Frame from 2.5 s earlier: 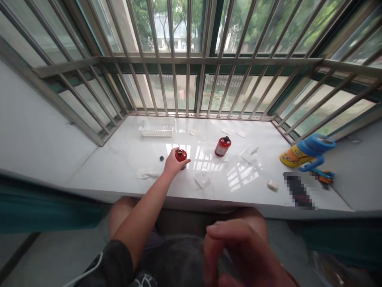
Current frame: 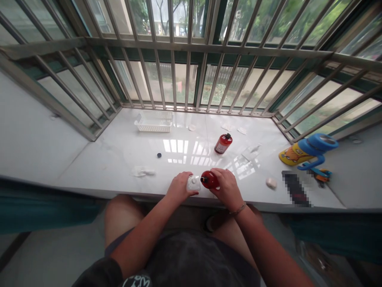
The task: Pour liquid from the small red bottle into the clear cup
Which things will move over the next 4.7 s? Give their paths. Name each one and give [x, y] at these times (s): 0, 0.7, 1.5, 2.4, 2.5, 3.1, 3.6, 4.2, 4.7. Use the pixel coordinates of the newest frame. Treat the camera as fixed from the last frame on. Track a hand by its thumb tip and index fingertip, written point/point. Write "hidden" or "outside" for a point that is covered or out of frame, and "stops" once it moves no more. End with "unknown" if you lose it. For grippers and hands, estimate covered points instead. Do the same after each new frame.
red bottle: [210, 180] [213, 176] [213, 174] stops
right hand: [213, 184]/[210, 171] [212, 180]/[205, 170] [212, 178]/[204, 170] stops

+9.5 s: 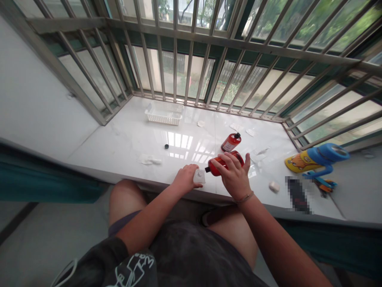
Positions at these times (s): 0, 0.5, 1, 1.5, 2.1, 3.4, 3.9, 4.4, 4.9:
red bottle: [224, 163] [225, 163] [224, 163] [223, 162] [221, 162] [216, 169] [229, 173] stops
small white stopper: [156, 162] [156, 162] [156, 162] [156, 162] [156, 162] [156, 162] [156, 162] [159, 161] [189, 155]
left hand: [201, 187]/[199, 170] [201, 187]/[199, 171] [201, 187]/[199, 171] [201, 187]/[199, 171] [201, 187]/[199, 170] [200, 188]/[198, 170] [194, 184]/[191, 159] [158, 164]/[162, 158] [187, 157]/[183, 148]
right hand: [222, 167]/[212, 161] [223, 166]/[213, 161] [223, 166]/[212, 161] [222, 165]/[210, 161] [219, 165]/[208, 161] [215, 174]/[209, 164] [219, 177]/[234, 167] stops

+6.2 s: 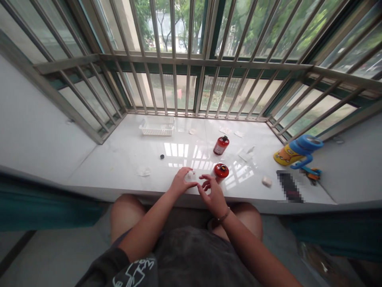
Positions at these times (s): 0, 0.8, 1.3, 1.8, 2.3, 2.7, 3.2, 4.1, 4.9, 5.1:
red bottle: [220, 173] [220, 173] [220, 173] [220, 173] [220, 173] [220, 173] [220, 173] [202, 171] [198, 171] [198, 170]
clear square container: [191, 178] [191, 177] [190, 177] [189, 177] [188, 177] [188, 176] [190, 164] [211, 153] stops
small black cap: [162, 156] [162, 156] [162, 156] [162, 156] [162, 156] [162, 156] [162, 156] hidden [161, 160] [189, 162]
left hand: [198, 184]/[194, 174] [198, 184]/[189, 167] [198, 184]/[189, 167] [194, 181]/[189, 168] [192, 181]/[189, 168] [190, 178]/[187, 167] [174, 174]/[164, 163] [165, 162]/[164, 158] [164, 162]/[163, 161] [188, 163]/[190, 163]
right hand: [200, 186]/[202, 177] [195, 185]/[201, 172] [193, 188]/[200, 171] [192, 180]/[195, 162] [191, 178]/[192, 167] [190, 177]/[192, 172] [192, 160]/[190, 151] [202, 175]/[201, 159] [201, 175]/[203, 160] [200, 174]/[198, 165]

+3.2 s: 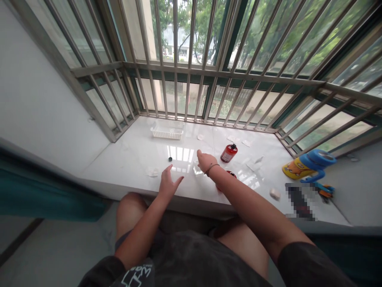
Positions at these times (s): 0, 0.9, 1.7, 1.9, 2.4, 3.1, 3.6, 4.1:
red bottle: [230, 176] [213, 175] stops
clear square container: [199, 168] [221, 159] stops
small black cap: [170, 159] hidden [170, 162] [198, 166] [210, 170] stops
left hand: [181, 177]/[172, 166] [173, 164]/[172, 161] [173, 164]/[171, 163] [198, 167]/[198, 167] [207, 175]/[203, 167] [212, 182]/[210, 163] stops
right hand: [200, 165]/[198, 156] [209, 181]/[209, 165] [209, 180]/[212, 165] [209, 179]/[207, 170] [209, 173]/[207, 168] [213, 174]/[217, 175] [211, 176]/[213, 168] [211, 174]/[214, 175]

